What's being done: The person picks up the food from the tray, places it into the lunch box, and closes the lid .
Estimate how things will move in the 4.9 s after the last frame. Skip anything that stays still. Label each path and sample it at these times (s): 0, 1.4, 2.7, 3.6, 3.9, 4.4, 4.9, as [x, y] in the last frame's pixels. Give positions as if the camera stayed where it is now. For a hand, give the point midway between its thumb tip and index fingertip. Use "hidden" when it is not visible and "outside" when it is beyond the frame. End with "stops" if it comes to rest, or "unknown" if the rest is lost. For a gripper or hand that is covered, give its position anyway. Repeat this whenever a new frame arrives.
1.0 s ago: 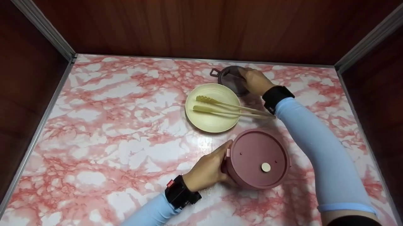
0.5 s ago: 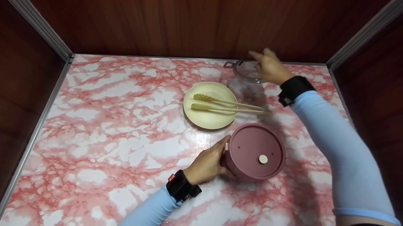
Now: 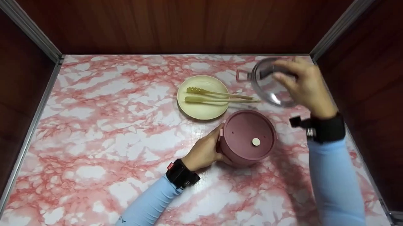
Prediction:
smoky transparent lid with handle and latches: [277, 82] [249, 133] stops
left hand: [230, 139] [232, 142] [230, 140] [220, 134] [215, 120] [233, 129] [235, 130]
right hand: [275, 68] [244, 126] [245, 124] [261, 117] [283, 114] [281, 126] [281, 129]

